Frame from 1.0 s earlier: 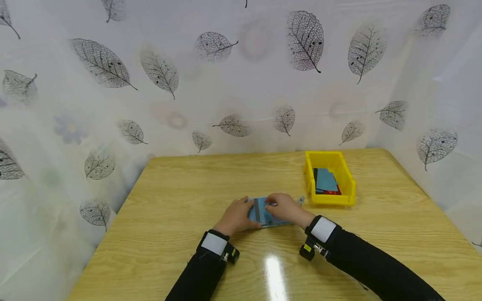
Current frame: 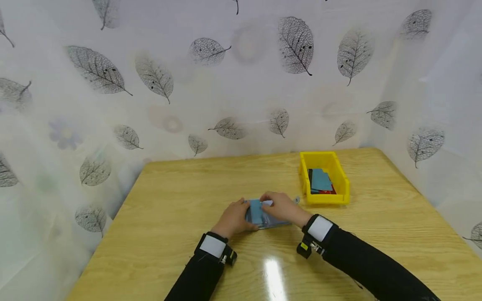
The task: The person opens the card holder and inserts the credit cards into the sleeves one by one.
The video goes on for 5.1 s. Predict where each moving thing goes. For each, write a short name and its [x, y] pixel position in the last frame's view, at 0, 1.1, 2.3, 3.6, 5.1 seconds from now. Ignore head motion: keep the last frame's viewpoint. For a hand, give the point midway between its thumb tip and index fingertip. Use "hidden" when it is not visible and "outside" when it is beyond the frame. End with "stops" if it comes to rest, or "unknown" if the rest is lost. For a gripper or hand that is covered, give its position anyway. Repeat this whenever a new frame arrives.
blue credit card: [321, 180] [318, 173] [317, 180] [254, 205] [259, 211]
left hand: [253, 216] [250, 218] [250, 217] [246, 207] [252, 207]
right hand: [261, 203] [310, 180] [324, 178] [272, 202] [273, 215]

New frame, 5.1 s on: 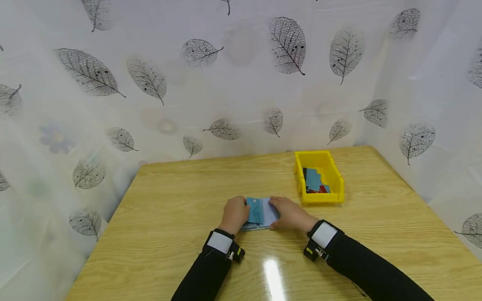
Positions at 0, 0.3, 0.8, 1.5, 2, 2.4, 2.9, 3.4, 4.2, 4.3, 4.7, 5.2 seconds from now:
blue credit card: [255, 211] [261, 211] [268, 212] [266, 211] [264, 211] [263, 211] [244, 212] hidden hidden hidden hidden hidden
left hand: [247, 206] [252, 207] [257, 209] [245, 209] [240, 214] stops
right hand: [268, 215] [268, 215] [269, 215] [268, 212] [263, 211] [260, 208] [246, 215] [246, 222] [299, 170] [305, 171] [307, 181] [308, 182]

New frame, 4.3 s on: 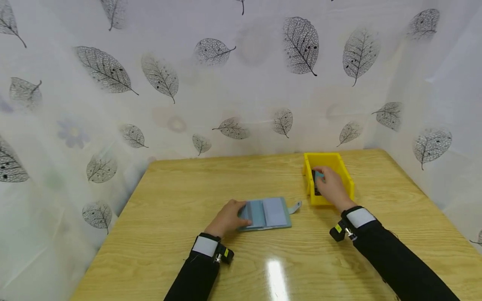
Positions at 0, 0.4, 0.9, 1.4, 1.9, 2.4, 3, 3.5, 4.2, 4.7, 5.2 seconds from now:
blue credit card: [319, 176] [320, 175] [318, 176] [318, 176] [317, 177] [317, 179] [294, 165] [263, 207] [268, 210] [263, 211] [263, 213]
right hand: [314, 173] [316, 183] [317, 183] [318, 183] [319, 173] [320, 180] [299, 171] [268, 203] [274, 208] [266, 210] [266, 209]

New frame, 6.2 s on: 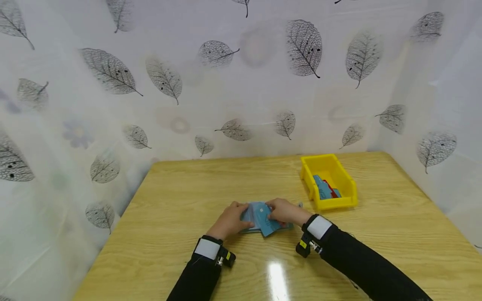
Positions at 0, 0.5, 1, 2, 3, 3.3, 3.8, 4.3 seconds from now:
blue credit card: [267, 220] [271, 225] [263, 212] [256, 215] stops
right hand: [266, 211] [266, 215] [265, 205] [263, 206] [317, 176] [323, 194] [324, 191] [328, 190]

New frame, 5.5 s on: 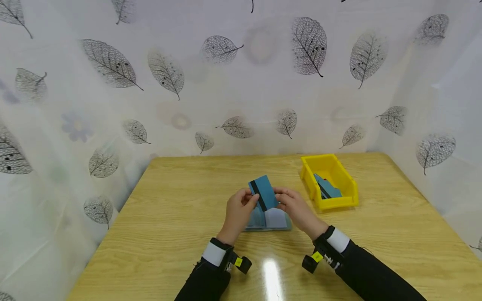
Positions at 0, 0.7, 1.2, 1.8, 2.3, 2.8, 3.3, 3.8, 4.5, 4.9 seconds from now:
blue credit card with black stripe: [264, 193] [257, 210] [260, 213] [260, 213] [261, 213] [262, 212] [263, 211] [273, 213] stops
left hand: [258, 197] [251, 204] [255, 206] [254, 205] [255, 204] [258, 202] [258, 203] [268, 206] [264, 203] [252, 213]
right hand: [271, 195] [274, 218] [274, 219] [274, 218] [276, 218] [276, 217] [276, 217] stops

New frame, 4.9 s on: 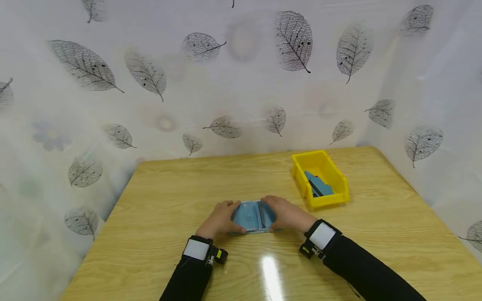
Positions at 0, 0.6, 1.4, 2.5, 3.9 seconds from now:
blue credit card with black stripe: [266, 215] [261, 209] [244, 215] hidden hidden
right hand: [265, 215] [254, 206] [245, 224] [280, 187] [310, 189]

